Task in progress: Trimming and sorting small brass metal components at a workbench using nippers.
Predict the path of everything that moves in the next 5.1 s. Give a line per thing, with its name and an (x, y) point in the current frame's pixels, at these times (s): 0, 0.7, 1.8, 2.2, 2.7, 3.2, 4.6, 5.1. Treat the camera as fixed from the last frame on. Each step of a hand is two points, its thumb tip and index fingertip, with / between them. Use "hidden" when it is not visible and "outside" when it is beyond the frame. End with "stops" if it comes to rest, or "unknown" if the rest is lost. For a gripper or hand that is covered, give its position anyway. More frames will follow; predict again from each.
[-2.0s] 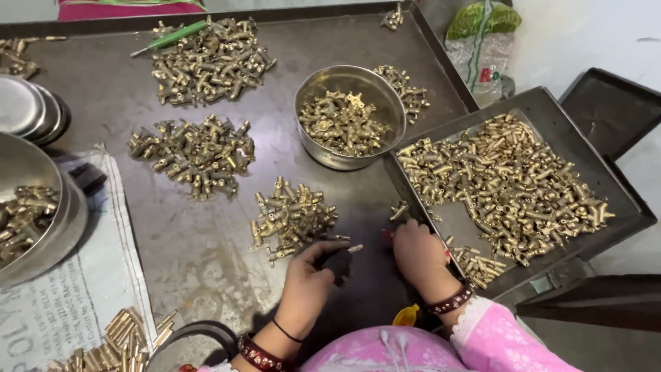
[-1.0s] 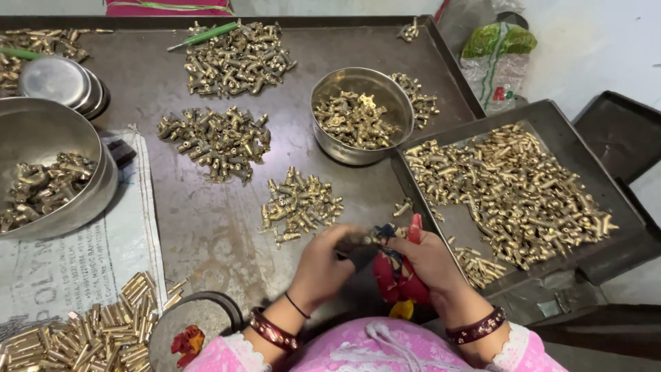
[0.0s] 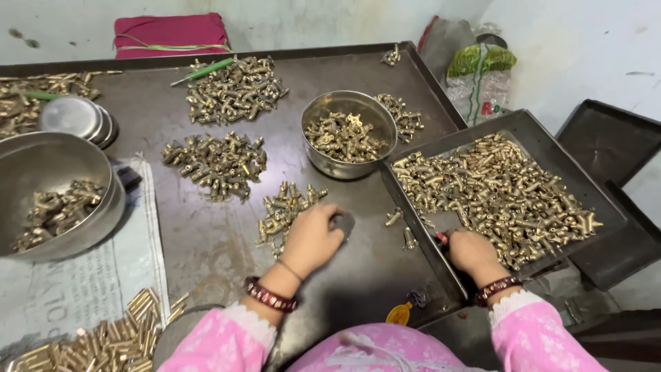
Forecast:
red-handled nippers: (443, 241) (391, 253) (379, 239) (378, 234) (456, 220) (430, 227) (425, 238) (386, 245)
small brass pin: hidden hidden hidden hidden hidden (358, 225) (354, 242) (360, 246)
brass valve fitting: hidden hidden hidden hidden hidden (408, 211) hidden (377, 240)
left hand: (341, 228)/(347, 216) (359, 248)/(372, 220) (349, 239)/(356, 236) (352, 246)/(361, 240) (312, 225)/(319, 210) (337, 250)/(348, 225) (334, 262)/(344, 238) (341, 266)/(350, 246)
right hand: (449, 245)/(449, 242) (381, 230)/(373, 231) (372, 244)/(367, 230) (373, 239)/(371, 219) (459, 205)/(462, 197) (425, 215)/(428, 226) (393, 244)/(398, 236) (375, 258)/(376, 236)

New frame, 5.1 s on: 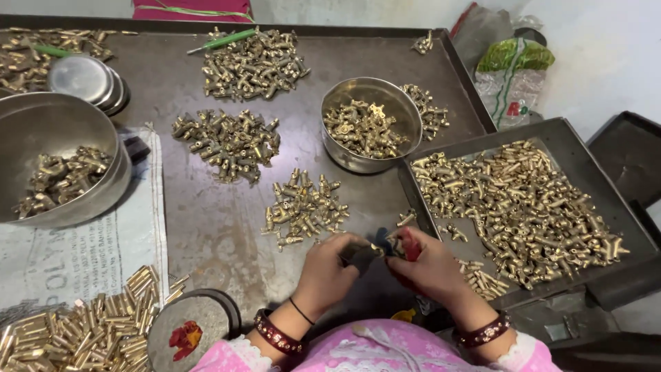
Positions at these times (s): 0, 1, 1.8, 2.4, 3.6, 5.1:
red-handled nippers: (401, 249) (400, 274) (401, 269) (339, 222) (433, 298) (445, 303)
small pile of brass fittings: (306, 207) (306, 207) (317, 209) (322, 186) (331, 187) (331, 185)
brass valve fitting: (393, 243) (398, 263) hidden hidden hidden hidden
left hand: (353, 266)/(365, 246) (366, 292)/(386, 247) (310, 190)/(314, 174) (317, 189)/(312, 165) (343, 226)/(323, 180) (338, 273)/(341, 260)
right hand: (388, 261)/(391, 239) (387, 273)/(387, 253) (389, 271)/(389, 258) (330, 245)/(335, 183) (421, 312)/(413, 297) (441, 339)/(453, 284)

